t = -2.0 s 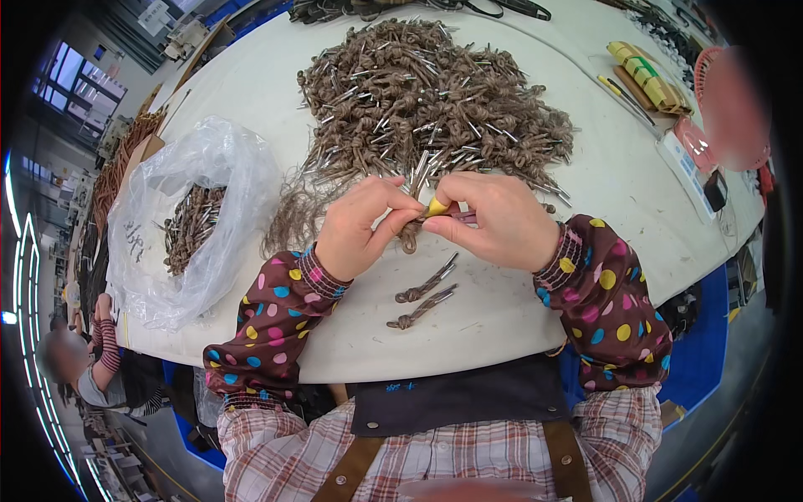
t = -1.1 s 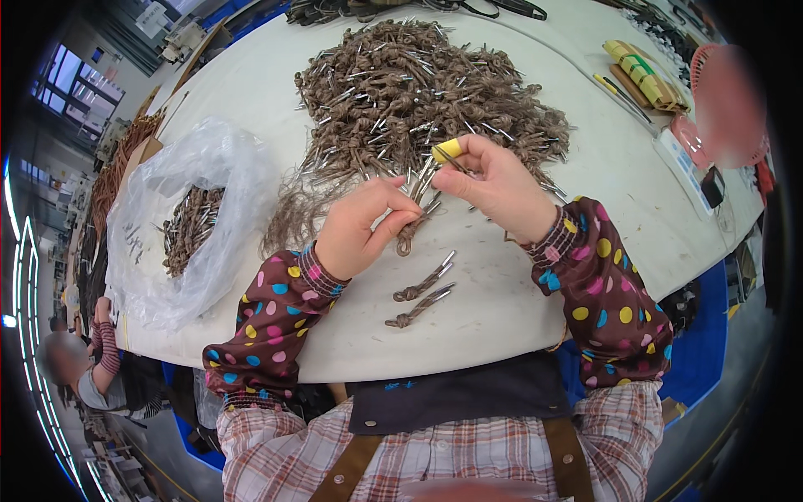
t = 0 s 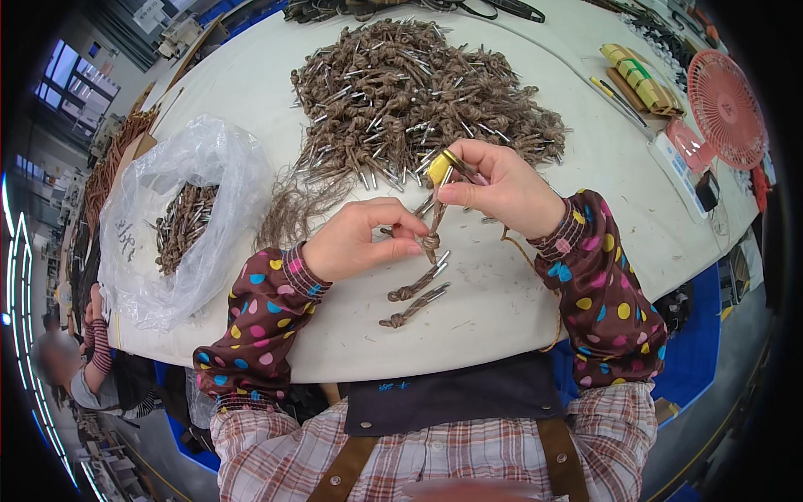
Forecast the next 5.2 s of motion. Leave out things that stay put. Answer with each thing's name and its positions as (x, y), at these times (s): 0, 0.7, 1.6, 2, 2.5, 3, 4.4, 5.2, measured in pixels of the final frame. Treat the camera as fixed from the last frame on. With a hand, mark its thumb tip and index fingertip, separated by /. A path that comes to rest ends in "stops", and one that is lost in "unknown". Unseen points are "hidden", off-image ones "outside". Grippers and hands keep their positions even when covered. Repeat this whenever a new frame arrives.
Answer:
small metal thread snips: (462, 168) (455, 175) (443, 216) (454, 182) (433, 238) (458, 174) (467, 171) (432, 183)
knotted brown cord with metal tips: (434, 226) (416, 226) (405, 219) (406, 228) (405, 296) stops
knotted brown cord with metal tips: hidden hidden hidden hidden (401, 224) (411, 175) (417, 181) (418, 184)
left hand: (414, 252)/(423, 230) (407, 216)/(410, 216) (404, 209)/(404, 206) (403, 214)/(404, 216) (400, 244)/(402, 216) (397, 189)/(403, 151) (385, 178)/(378, 170) (401, 182)/(394, 175)
right hand: (440, 196)/(434, 182) (434, 187)/(427, 157) (424, 228)/(442, 212) (432, 208)/(437, 175) (431, 256)/(428, 232) (437, 188)/(441, 170) (438, 181)/(458, 146) (440, 193)/(459, 174)

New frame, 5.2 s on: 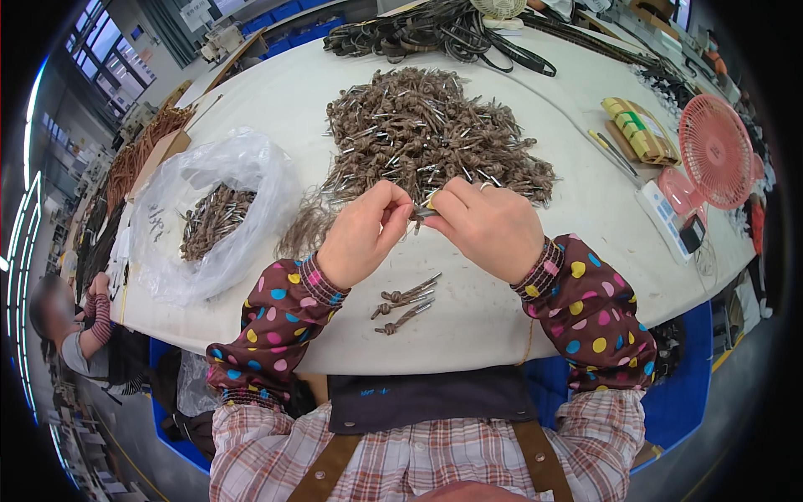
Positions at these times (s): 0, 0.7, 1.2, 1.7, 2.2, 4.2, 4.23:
small metal thread snips: (429, 213) (429, 199) (429, 190) (436, 187) (428, 210) hidden hidden
knotted brown cord with metal tips: (419, 213) (411, 203) (402, 196) (410, 195) (411, 221) (406, 243) (406, 243)
left hand: (406, 211)/(401, 205) (400, 202)/(396, 197) (363, 172)/(374, 178) (384, 197)/(382, 174) (383, 198)/(388, 187) (388, 221)/(391, 216) (387, 220)/(389, 214)
right hand: (435, 221)/(450, 208) (429, 211)/(438, 197) (404, 201)/(414, 182) (416, 196)/(418, 196) (412, 220)/(409, 229) (411, 235)/(427, 225) (411, 234)/(426, 223)

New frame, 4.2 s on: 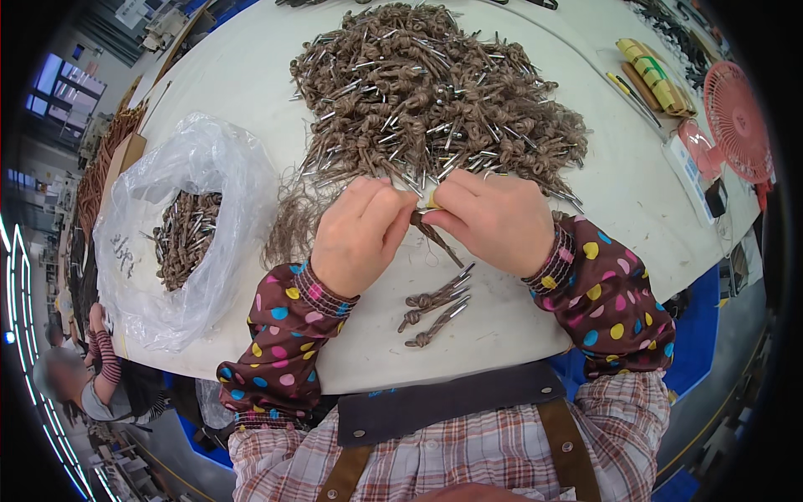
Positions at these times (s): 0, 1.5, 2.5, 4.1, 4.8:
small metal thread snips: hidden (468, 166) (459, 213) (472, 176) (475, 163)
knotted brown cord with metal tips: (429, 231) (426, 210) (418, 217) (437, 224) (436, 215)
left hand: (399, 202)/(403, 196) (403, 207)/(403, 200) (415, 212)/(416, 202) (419, 223)/(422, 210) (418, 232)/(433, 205)
right hand: (434, 218)/(452, 202) (441, 186)/(445, 188) (440, 222)/(460, 208) (441, 200)/(444, 191) (445, 190)/(440, 178)

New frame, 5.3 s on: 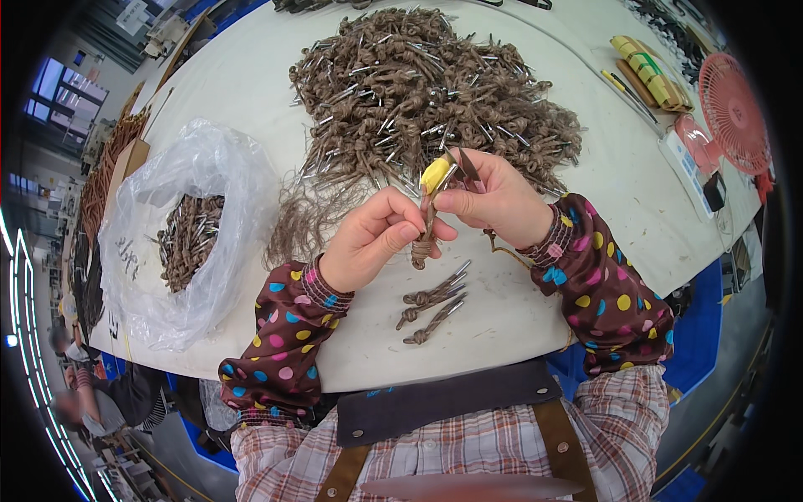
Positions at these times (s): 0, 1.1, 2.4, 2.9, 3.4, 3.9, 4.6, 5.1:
small metal thread snips: (465, 171) (449, 209) (493, 158) (476, 188) (498, 161) (473, 178) (452, 221) (465, 201)
knotted brown cord with metal tips: (427, 226) (411, 207) (447, 189) (436, 197) (430, 221) (436, 336) stops
knotted brown cord with metal tips: hidden hidden hidden hidden hidden hidden (401, 224) (423, 200)
left hand: (412, 224)/(419, 221) (403, 207)/(402, 201) (383, 271)/(405, 242) (398, 229)/(407, 185) (412, 239)/(412, 212) (373, 174)/(378, 157) (405, 241)/(393, 186) (387, 213)/(392, 192)
right hand: (434, 199)/(428, 184) (430, 220)/(450, 207) (463, 163)/(464, 157) (465, 195)/(462, 170) (475, 164)/(482, 130) (458, 191)/(461, 166) (434, 247)/(434, 190) (441, 213)/(451, 199)

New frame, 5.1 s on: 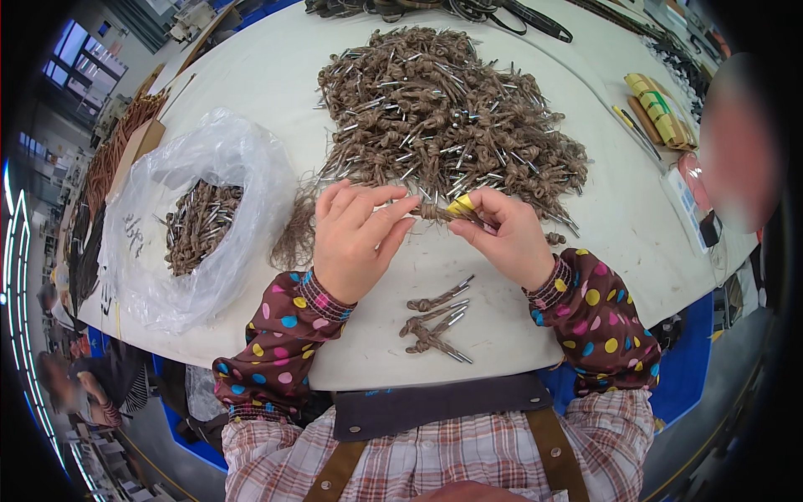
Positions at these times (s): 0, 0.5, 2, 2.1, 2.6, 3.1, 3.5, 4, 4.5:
small metal thread snips: (476, 218) (478, 219) (460, 223) (458, 221) (461, 206) (480, 210) (508, 174) (478, 198) (458, 233)
knotted brown cord with metal tips: (438, 213) (435, 212) (428, 217) (428, 214) (447, 226) (434, 217) (477, 203) (445, 208) (440, 215)
left hand: (403, 222)/(410, 202) (401, 211)/(403, 205) (399, 208)/(401, 204) (396, 206)/(400, 201) (414, 223)/(428, 214) (408, 216)/(411, 226) (398, 232)/(401, 210) (423, 215)/(430, 198) (420, 226)/(416, 209)
right hand: (453, 228)/(463, 216) (450, 228)/(457, 216) (436, 236)/(450, 204) (438, 233)/(449, 212) (443, 221)/(436, 224) (449, 206)/(452, 193) (489, 167)/(489, 158) (458, 202)/(455, 191) (470, 221)/(453, 197)

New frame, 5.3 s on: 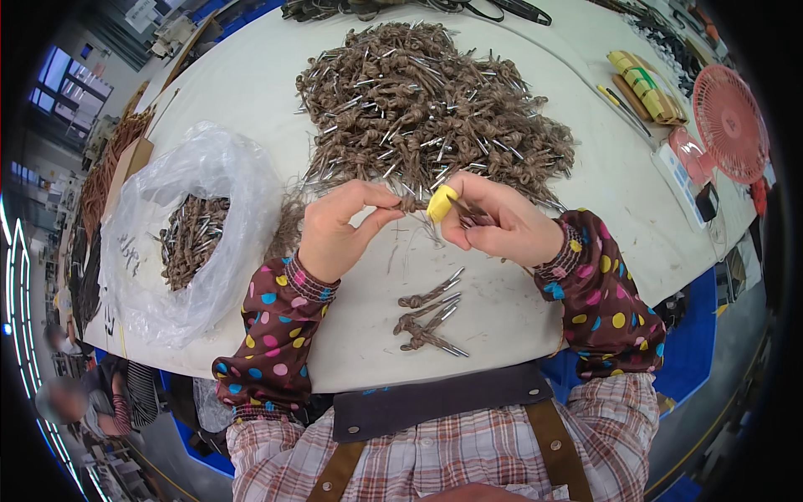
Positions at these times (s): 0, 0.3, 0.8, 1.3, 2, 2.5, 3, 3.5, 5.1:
small metal thread snips: (469, 212) (478, 184) (446, 208) (468, 191) (450, 208) (440, 204) (452, 201) (463, 197) (446, 227)
knotted brown cord with metal tips: (418, 205) (422, 200) (425, 200) (445, 190) (430, 209) (418, 208) (420, 212) (418, 200) (406, 225)
left hand: (401, 218)/(394, 204) (391, 208)/(391, 199) (421, 218)/(402, 169) (360, 196)/(374, 169) (402, 212)/(409, 201) (395, 210)/(396, 201) (401, 216)/(403, 208) (386, 199)/(385, 185) (402, 218)/(403, 214)
right hand: (465, 239)/(436, 217) (454, 192)/(459, 151) (434, 214)/(437, 173) (445, 206)/(455, 169) (428, 225)/(437, 181) (429, 219)/(453, 191) (449, 221)/(452, 217) (440, 212)/(454, 190) (429, 240)/(444, 226)

